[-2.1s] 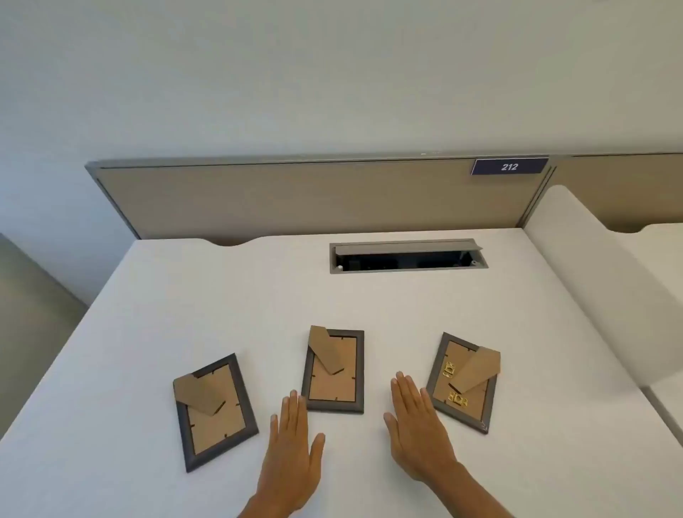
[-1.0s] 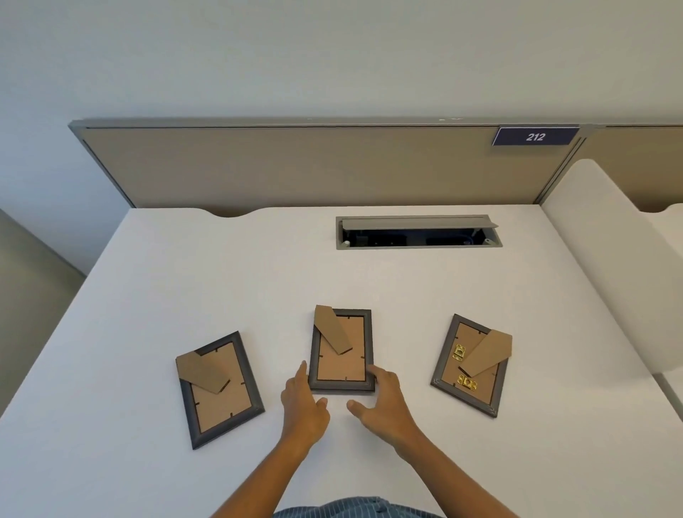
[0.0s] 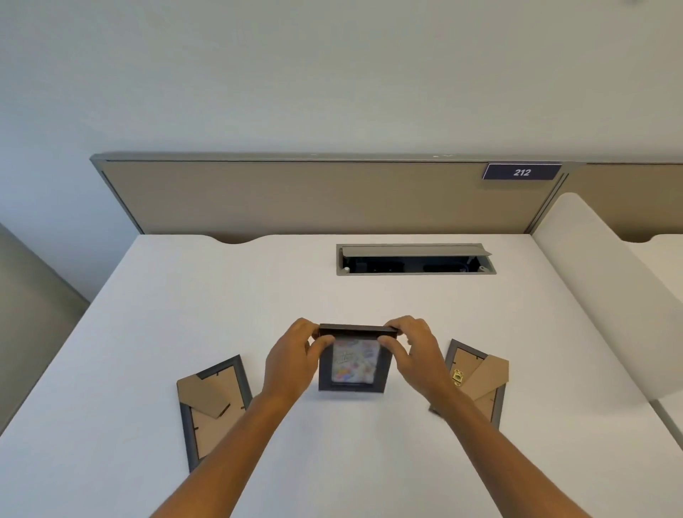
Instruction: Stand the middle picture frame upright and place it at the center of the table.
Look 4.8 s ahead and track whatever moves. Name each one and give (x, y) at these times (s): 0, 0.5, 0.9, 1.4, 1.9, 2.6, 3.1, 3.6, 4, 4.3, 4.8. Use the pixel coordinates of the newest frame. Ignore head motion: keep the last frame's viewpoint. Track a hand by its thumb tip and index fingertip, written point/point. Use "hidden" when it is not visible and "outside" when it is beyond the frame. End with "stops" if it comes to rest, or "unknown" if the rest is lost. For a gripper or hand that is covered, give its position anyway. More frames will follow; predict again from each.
black picture frame with birthday print: (355, 359) (380, 410) (384, 416) (385, 412) (402, 411) (396, 400) (392, 393) (388, 389) stops
left hand: (328, 335)/(322, 340) (342, 349)/(339, 364) (349, 351)/(345, 371) (362, 381)/(356, 370) (371, 396)/(376, 386) (362, 386)/(369, 374) (370, 367)/(372, 354) (368, 359)/(369, 346) (366, 353)/(368, 339) (363, 358)/(362, 339) (457, 426)/(465, 407)
right hand: (384, 337)/(385, 333) (406, 338)/(401, 340) (415, 341)/(408, 344) (417, 380)/(416, 368) (403, 420)/(406, 399) (397, 419)/(398, 387) (432, 372)/(403, 374) (428, 360)/(398, 366) (423, 355)/(398, 363) (423, 356)/(398, 366) (460, 402)/(461, 395)

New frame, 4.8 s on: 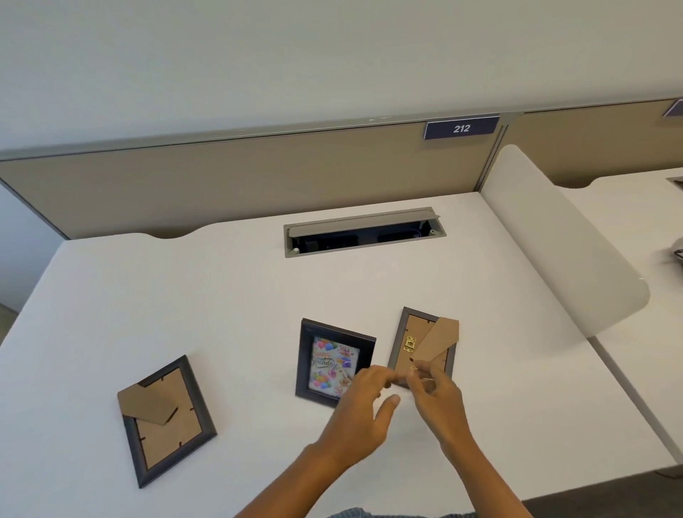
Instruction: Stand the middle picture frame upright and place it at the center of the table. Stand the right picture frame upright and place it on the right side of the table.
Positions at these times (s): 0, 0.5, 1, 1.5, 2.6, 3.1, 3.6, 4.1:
black picture frame with flower vase print: (425, 348) (428, 352) (431, 351) (454, 331) (488, 363) (489, 323) (482, 321) (481, 319)
left hand: (398, 396)/(405, 375) (421, 393)/(393, 357) (414, 392)/(396, 354) (432, 341)/(434, 325) (461, 296)/(454, 296) (460, 299)/(455, 295) (455, 311)/(445, 300) (462, 312)/(449, 296)
right hand: (406, 370)/(410, 362) (429, 392)/(443, 374) (439, 401)/(445, 371) (476, 350)/(474, 336) (519, 306)/(504, 317) (511, 322)/(508, 314) (494, 348)/(494, 325) (478, 362)/(495, 326)

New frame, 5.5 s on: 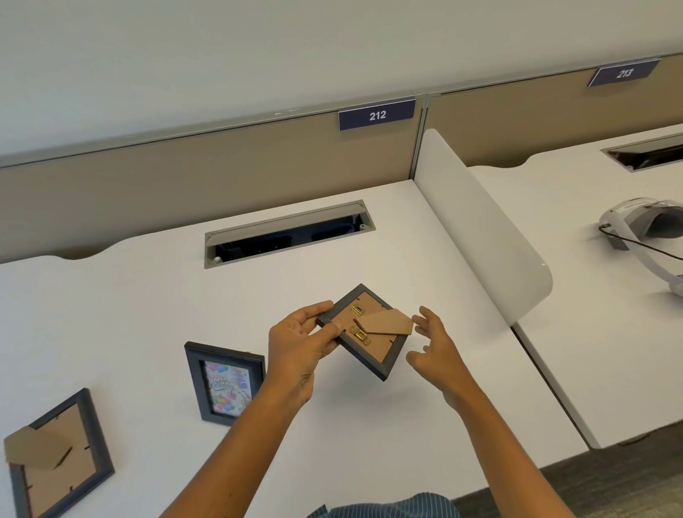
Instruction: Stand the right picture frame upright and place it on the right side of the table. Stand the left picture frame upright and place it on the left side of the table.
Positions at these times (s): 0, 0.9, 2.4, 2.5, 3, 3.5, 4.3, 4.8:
black picture frame with flower vase print: (364, 330) (364, 339) (388, 345) (388, 345) (389, 344) (392, 341) (417, 329) (417, 329)
left hand: (342, 326)/(332, 308) (345, 330)/(336, 313) (367, 294)/(367, 297) (368, 293)/(369, 296) (367, 291)/(369, 301) (361, 289)/(353, 282) (230, 339)/(204, 286) (86, 408)/(57, 362)
right hand: (409, 358)/(420, 311) (409, 324)/(411, 304) (423, 311)/(397, 326) (422, 311)/(396, 325) (418, 311)/(400, 324) (415, 318)/(434, 312) (290, 329)/(320, 280) (131, 387)/(154, 329)

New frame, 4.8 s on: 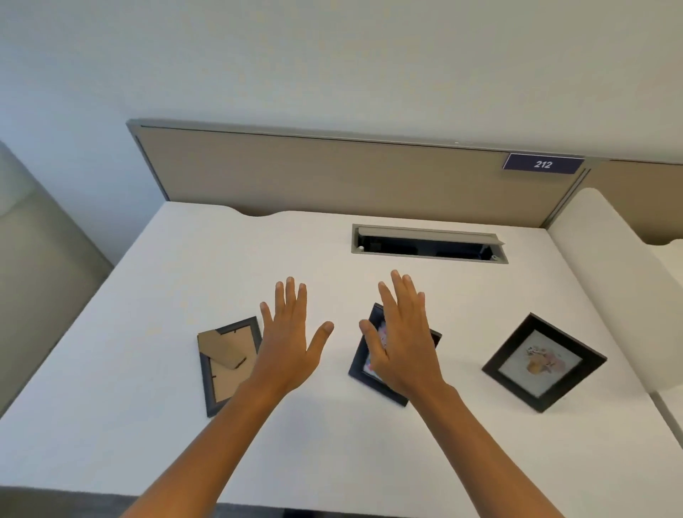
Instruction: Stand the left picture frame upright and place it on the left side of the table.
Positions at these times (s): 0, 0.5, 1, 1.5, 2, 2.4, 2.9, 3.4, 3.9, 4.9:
brown picture frame with donut print: (232, 364) (232, 364) (236, 362) (239, 360) (239, 340) (249, 358) (267, 365) (270, 356) (276, 330) (285, 339)
left hand: (329, 323)/(304, 283) (234, 377)/(219, 346) (228, 404)/(206, 382) (216, 414)/(203, 377) (204, 353)/(202, 343) (207, 309)/(212, 317) (229, 311)/(236, 322) (233, 306)/(242, 308) (232, 325)/(233, 313) (238, 334)/(246, 322)
right hand: (366, 318)/(384, 281) (268, 368)/(281, 335) (251, 393)/(273, 361) (264, 394)/(269, 362) (262, 339)/(263, 331) (271, 300)/(271, 310) (291, 298)/(286, 316) (287, 303)/(289, 312) (289, 338)/(283, 320) (283, 354)/(296, 306)

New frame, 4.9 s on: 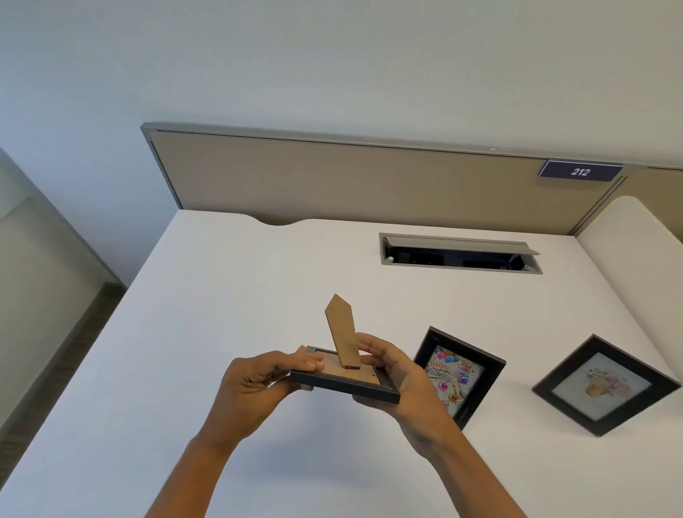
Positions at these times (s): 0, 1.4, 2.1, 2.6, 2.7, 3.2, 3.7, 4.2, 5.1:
brown picture frame with donut print: (345, 374) (352, 382) (350, 385) (351, 387) (351, 386) (353, 386) (359, 383) (309, 319) (195, 225)
left hand: (302, 375)/(311, 361) (326, 349)/(334, 332) (326, 351)/(332, 335) (324, 360)/(322, 344) (322, 361)/(319, 343) (322, 364)/(325, 352) (327, 364)/(329, 355) (275, 311)/(275, 304) (167, 220)/(168, 221)
right hand: (350, 395)/(358, 339) (359, 387)/(359, 378) (359, 388)/(355, 383) (359, 396)/(367, 384) (364, 388)/(369, 381) (378, 371)/(359, 380) (395, 359)/(367, 368) (346, 280)/(315, 299) (211, 183)/(198, 212)

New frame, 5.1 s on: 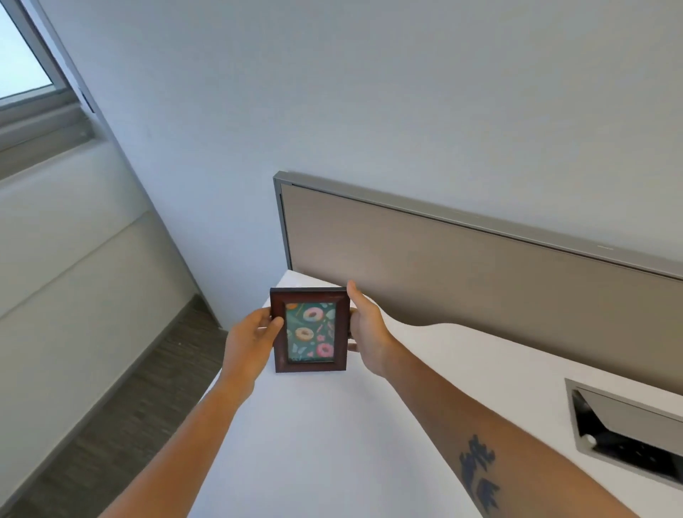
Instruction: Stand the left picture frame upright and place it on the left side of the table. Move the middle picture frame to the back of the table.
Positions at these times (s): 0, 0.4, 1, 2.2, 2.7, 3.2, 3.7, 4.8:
brown picture frame with donut print: (311, 330) (298, 291) (298, 290) (301, 302) stops
left hand: (278, 318)/(278, 315) (269, 283)/(268, 281) (273, 287)/(267, 285) outside outside outside outside outside
right hand: (348, 280)/(318, 310) (324, 244)/(304, 275) (327, 250)/(310, 278) outside outside outside outside outside

